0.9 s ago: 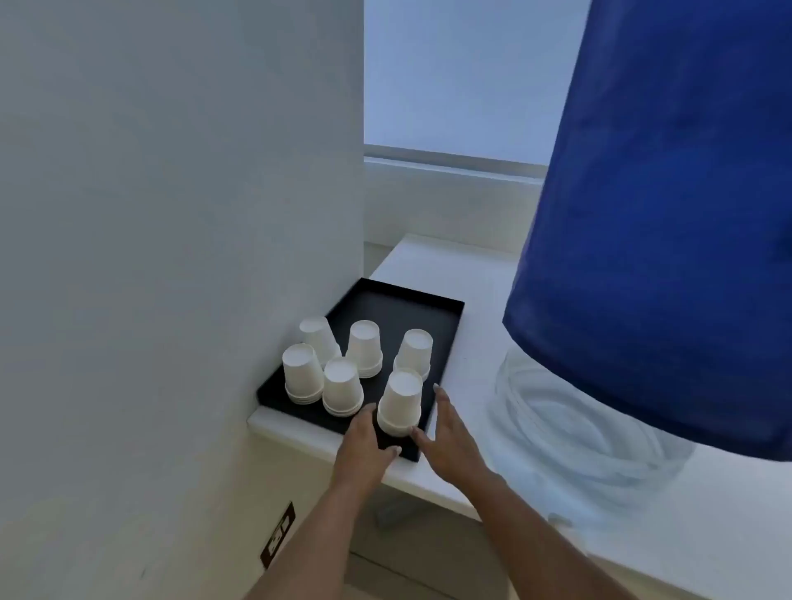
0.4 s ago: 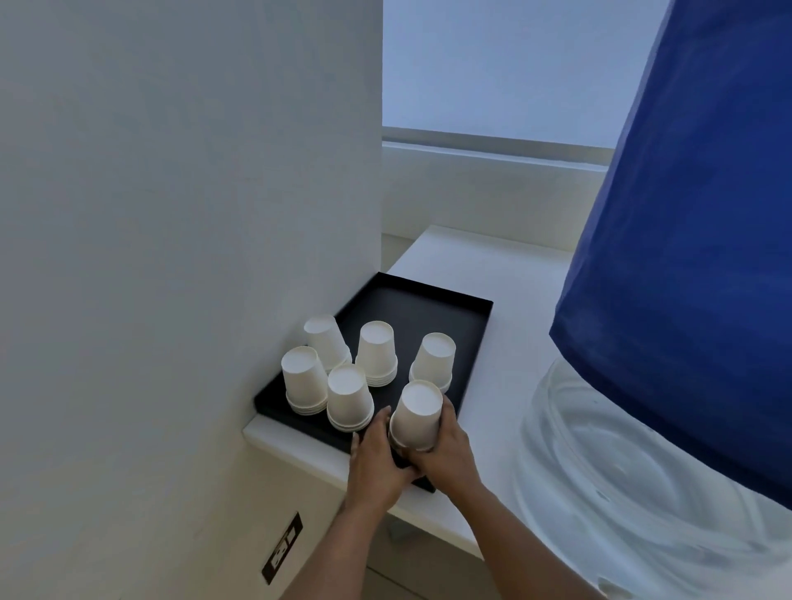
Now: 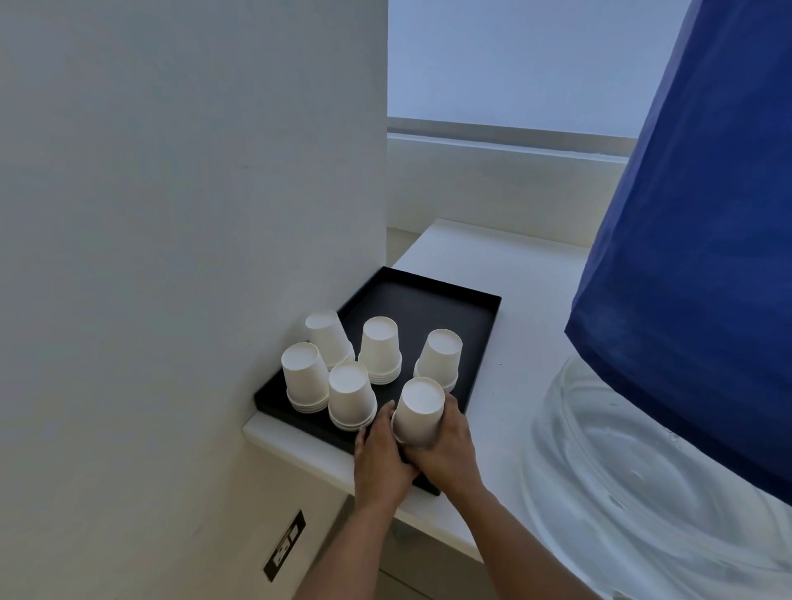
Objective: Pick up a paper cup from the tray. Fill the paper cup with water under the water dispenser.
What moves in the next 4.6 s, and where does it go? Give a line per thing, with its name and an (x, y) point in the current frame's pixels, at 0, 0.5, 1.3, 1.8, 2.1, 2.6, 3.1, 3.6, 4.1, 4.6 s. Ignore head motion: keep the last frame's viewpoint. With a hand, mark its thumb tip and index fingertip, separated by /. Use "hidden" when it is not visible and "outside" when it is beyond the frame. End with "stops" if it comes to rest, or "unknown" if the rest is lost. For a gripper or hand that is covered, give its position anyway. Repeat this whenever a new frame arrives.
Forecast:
white paper cup: (418, 411) (419, 413) (431, 380) (471, 465) (507, 586) outside outside outside outside outside
left hand: (419, 451)/(393, 397) (413, 449)/(392, 405) (432, 454)/(394, 407) (418, 435)/(443, 459) (459, 547)/(470, 565) outside outside outside outside outside
right hand: (391, 441)/(427, 394) (390, 441)/(430, 394) (398, 411)/(445, 361) (420, 505)/(489, 439) outside/(523, 557) outside outside outside outside outside

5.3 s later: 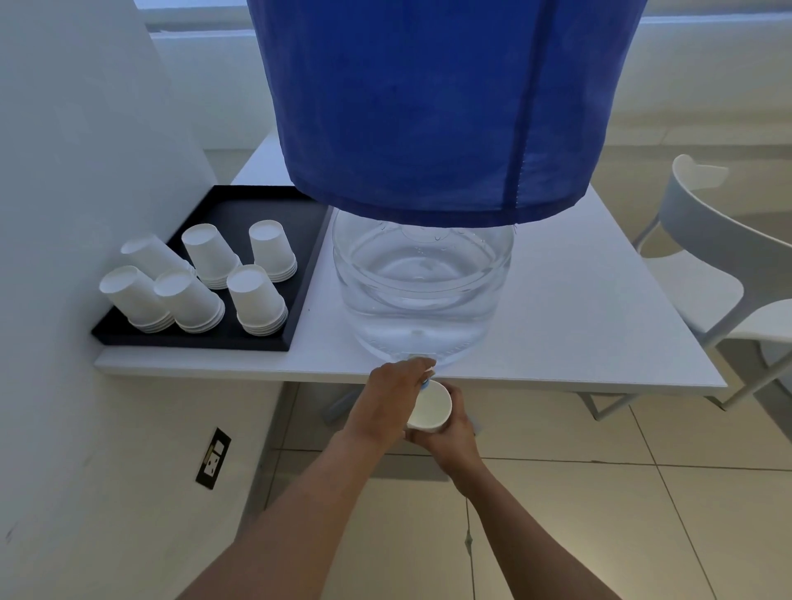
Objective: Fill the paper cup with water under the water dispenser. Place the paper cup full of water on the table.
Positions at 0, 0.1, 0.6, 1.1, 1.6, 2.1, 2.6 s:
white paper cup: (429, 409) (430, 410) (433, 416) (448, 443) (532, 409) (581, 333) (577, 318)
left hand: (424, 372)/(433, 352) (424, 377)/(436, 353) (436, 405)/(435, 358) (466, 483)/(440, 434) (555, 442)/(523, 387) (601, 355)/(572, 309) (595, 338)/(565, 306)
right hand: (396, 433)/(426, 388) (397, 434)/(426, 388) (399, 434)/(424, 391) (429, 465)/(455, 415) (507, 432)/(540, 386) (564, 350)/(594, 314) (568, 340)/(586, 309)

